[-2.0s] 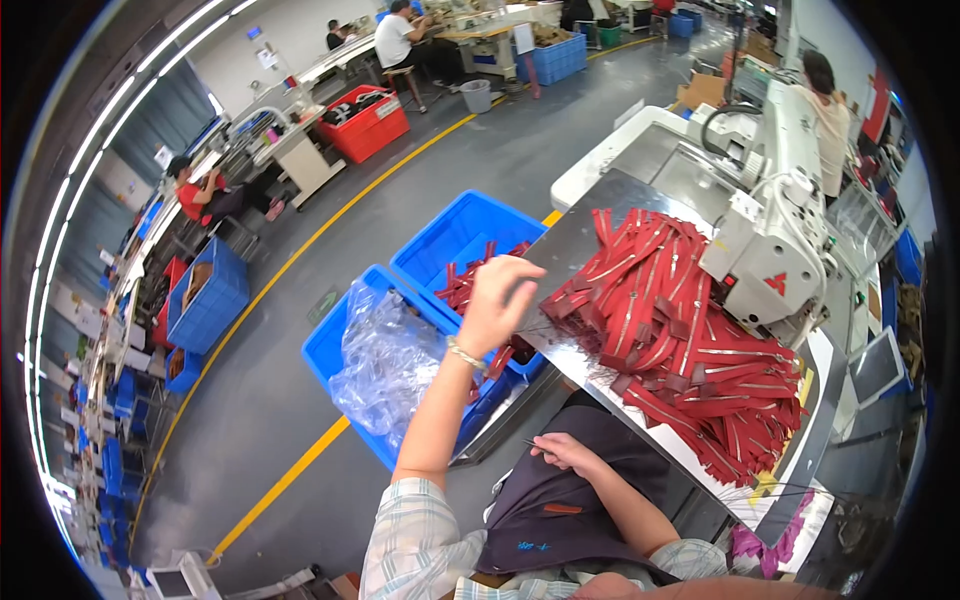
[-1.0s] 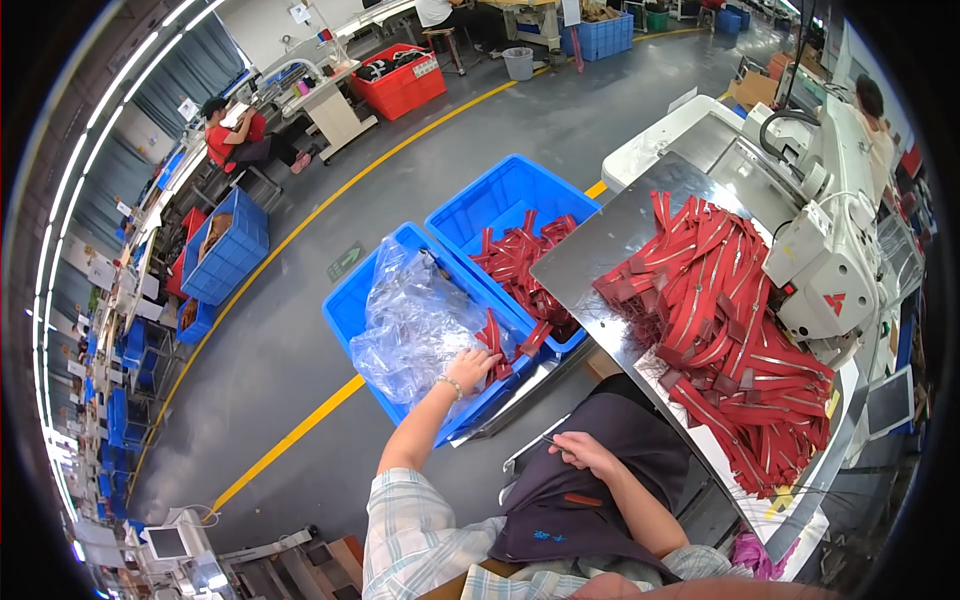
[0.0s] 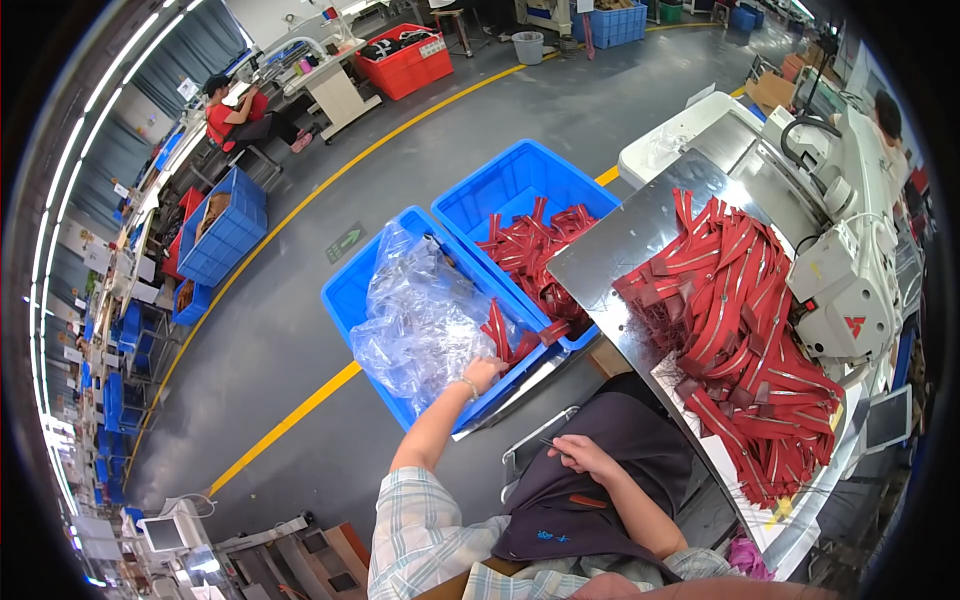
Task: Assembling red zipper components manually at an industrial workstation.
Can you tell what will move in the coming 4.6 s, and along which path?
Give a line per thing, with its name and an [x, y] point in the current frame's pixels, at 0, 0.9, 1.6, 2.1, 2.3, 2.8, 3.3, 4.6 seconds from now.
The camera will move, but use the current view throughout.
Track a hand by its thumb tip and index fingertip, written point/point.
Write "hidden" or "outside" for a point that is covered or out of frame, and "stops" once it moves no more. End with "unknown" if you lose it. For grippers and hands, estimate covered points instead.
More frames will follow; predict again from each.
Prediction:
metal thread snips: [558, 443] [556, 446] [555, 445] [535, 407] [535, 388] [516, 373] [557, 397] [570, 390]
small bunch of red zippers: [499, 334] [499, 334] [499, 337] [492, 368] [498, 358] [496, 356] [467, 393] [497, 348]
left hand: [496, 379]/[505, 366] [528, 362]/[526, 361] [485, 336]/[493, 339] [480, 372]/[486, 380] [486, 383]/[487, 388] [486, 389]/[488, 392] [444, 365]/[439, 358] [512, 339]/[515, 340]

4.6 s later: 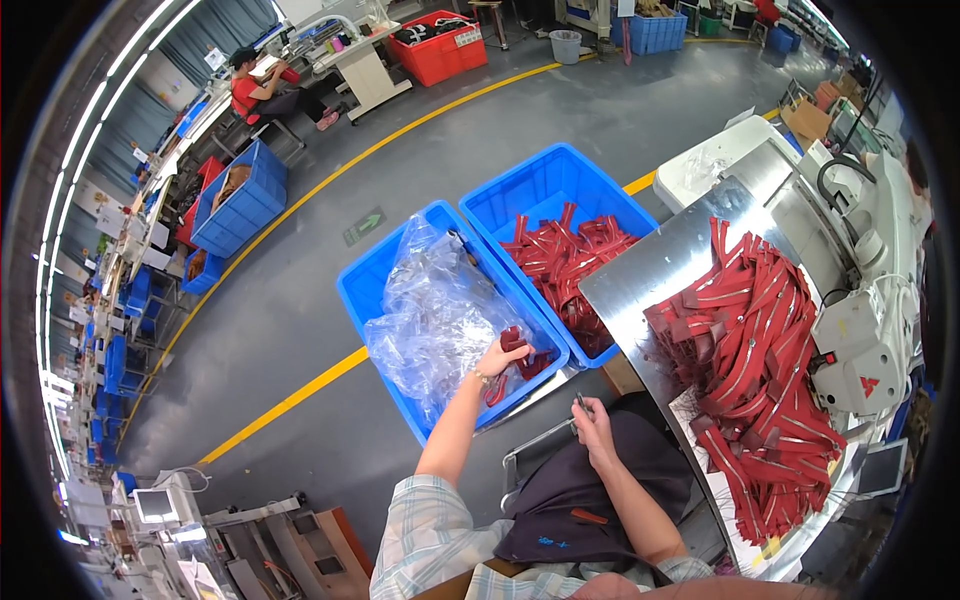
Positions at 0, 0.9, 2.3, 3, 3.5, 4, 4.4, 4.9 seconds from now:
metal thread snips: [583, 406] [519, 368] [507, 367] [515, 361] [564, 358] [614, 443] [658, 475] [653, 474]
small bunch of red zippers: [513, 355] [491, 361] [488, 362] [492, 384] [508, 371] [553, 192] [821, 333] hidden
left hand: [530, 348]/[532, 349] [514, 340]/[515, 339] [502, 331]/[504, 336] [513, 364]/[516, 348] [504, 351]/[503, 372] [590, 174]/[571, 205] [798, 399]/[801, 382] [690, 367]/[722, 340]
right hand: [577, 407]/[576, 406] [530, 363]/[511, 372] [517, 360]/[501, 372] [522, 348]/[511, 361] [569, 338]/[551, 348] [620, 436]/[609, 444] [669, 467]/[653, 472] [662, 465]/[645, 472]

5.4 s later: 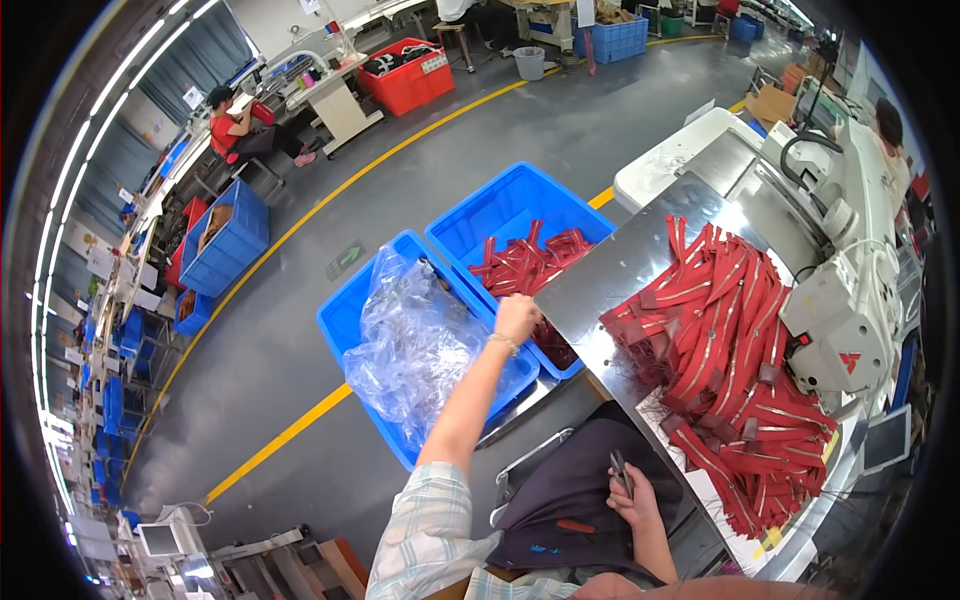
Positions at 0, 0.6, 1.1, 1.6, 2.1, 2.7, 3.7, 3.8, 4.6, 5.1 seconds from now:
metal thread snips: [621, 474] [615, 475] [618, 479] [577, 475] [532, 430] [523, 426] [521, 430] [522, 431] [506, 430] [503, 427]
small bunch of red zippers: hidden hidden [517, 302] [508, 344] [512, 378] stops
left hand: [534, 315]/[534, 320] [569, 333]/[571, 325] [517, 306]/[511, 295] [502, 397]/[500, 399] [488, 412]/[493, 423] [494, 418]/[503, 432] [489, 422]/[490, 411] [495, 428]/[491, 407] [488, 420]/[491, 435] [486, 420]/[489, 432]
right hand: [631, 465]/[613, 474] [626, 466]/[607, 475] [627, 469]/[608, 477] [588, 464]/[568, 475] [542, 429]/[530, 436] [529, 421]/[520, 430] [527, 422]/[516, 433] [527, 423]/[516, 434] [510, 420]/[502, 430] [505, 416]/[501, 426]

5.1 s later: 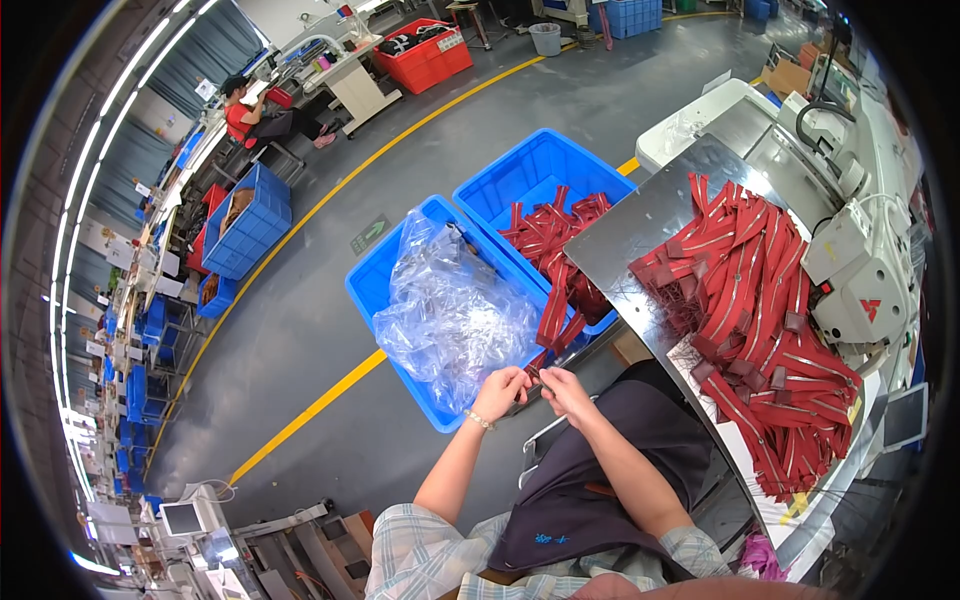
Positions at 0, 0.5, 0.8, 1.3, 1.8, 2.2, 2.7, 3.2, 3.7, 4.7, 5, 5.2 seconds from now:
metal thread snips: [540, 381] [540, 379] [564, 387] [576, 407] [575, 400] [570, 402] [538, 351] [531, 347] [561, 366] [555, 413] [555, 408] [556, 404]
small bunch of red zippers: [546, 339] [544, 336] [544, 334] [549, 324] [519, 299] [499, 319] [491, 352] [494, 357] [496, 359] [516, 374] [522, 379] [519, 384]
left hand: [523, 375]/[525, 387] [516, 371]/[519, 382] [514, 350]/[514, 360] [540, 329]/[534, 329] [495, 295]/[498, 303] [476, 320]/[478, 324] [469, 348]/[476, 353] [471, 358]/[477, 361] [479, 350]/[485, 355] [554, 399]/[542, 409] [551, 408]/[545, 404] [550, 422]/[552, 415]
right hand: [542, 370]/[538, 381] [542, 374]/[538, 384] [569, 382]/[561, 392] [578, 395]/[568, 405] [579, 390]/[569, 400] [573, 393]/[564, 402] [540, 341]/[533, 352] [534, 336]/[526, 347] [561, 354]/[553, 365] [555, 400]/[541, 413] [547, 406]/[535, 414] [541, 410]/[528, 414]

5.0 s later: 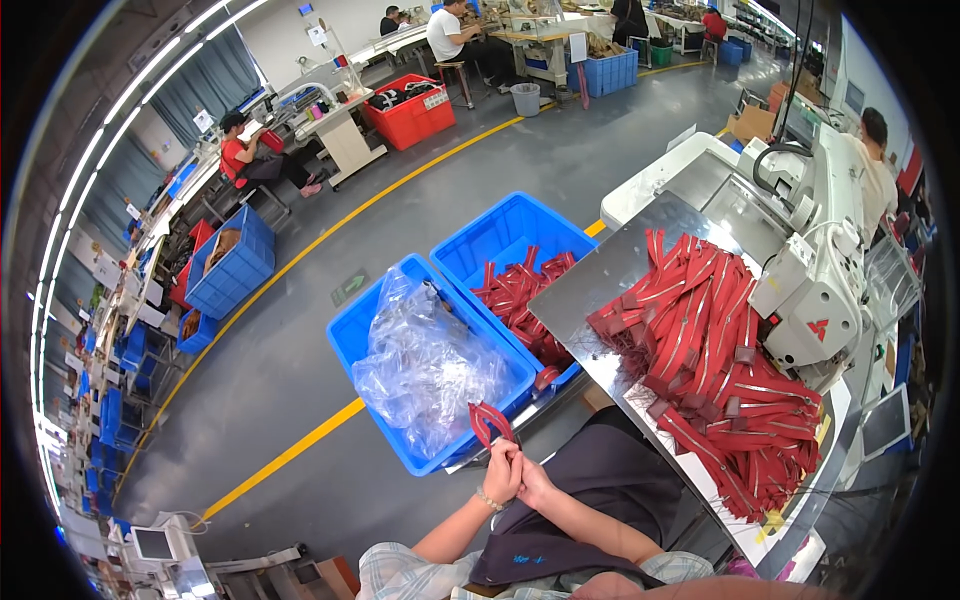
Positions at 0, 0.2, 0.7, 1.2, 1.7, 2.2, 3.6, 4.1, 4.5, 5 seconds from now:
metal thread snips: [523, 452] [523, 449] [524, 440] [525, 441] [569, 444] [596, 451] hidden [585, 468] [593, 456] [602, 442]
small bunch of red zippers: [490, 426] [488, 430] [497, 440] [492, 434] [600, 213] hidden hidden hidden hidden hidden
red zipper: [546, 376] [546, 376] [546, 376] [546, 376] [546, 376] [546, 376] [710, 215] hidden hidden hidden
left hand: [519, 452]/[512, 448] [518, 464]/[518, 456] [487, 453]/[471, 435] [503, 438]/[519, 429] [629, 230]/[631, 232] [600, 250]/[585, 212] [707, 230]/[716, 213] [519, 236]/[522, 228] [518, 342]/[528, 329] [553, 348]/[553, 336]
right hand: [515, 451]/[504, 459] [510, 456]/[497, 459] [503, 451]/[497, 440] [509, 451]/[516, 430] [560, 450]/[557, 444] [586, 460]/[584, 453] unknown

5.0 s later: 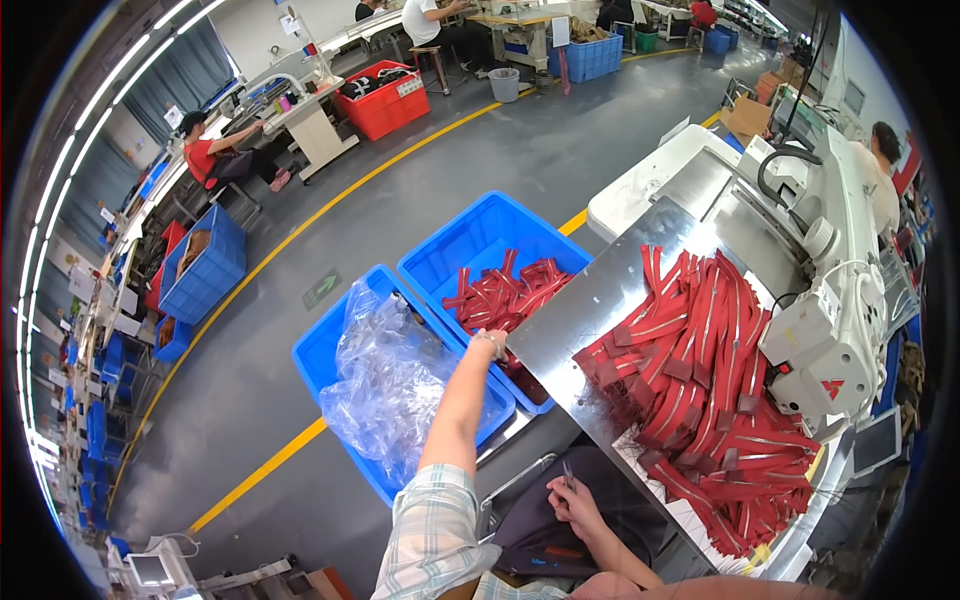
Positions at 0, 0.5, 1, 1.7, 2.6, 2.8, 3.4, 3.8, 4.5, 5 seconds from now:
metal thread snips: [569, 475] [535, 492] [515, 486] [479, 477] [487, 469] [503, 462] [513, 475] [514, 458] [478, 412] [481, 413]
thread-linked red zippers: [502, 355] [421, 335] [428, 500] [456, 426] [447, 414] [444, 450] [459, 420] [450, 431] [451, 414] [450, 417]
left hand: [505, 358]/[504, 344] [415, 323]/[423, 325] [453, 480]/[461, 490] [471, 487]/[473, 493] [467, 499]/[460, 503] [448, 453]/[443, 445] [482, 403]/[471, 400] [457, 401]/[457, 400] [455, 421]/[456, 422] [444, 417]/[447, 416]
right hand: [557, 485]/[552, 487] [526, 502]/[521, 506] [521, 484]/[509, 490] [483, 472]/[485, 483] [490, 468]/[492, 478] [506, 461]/[506, 473] [517, 470]/[513, 483] [517, 454]/[511, 464] [477, 408]/[477, 419] [482, 408]/[479, 419]

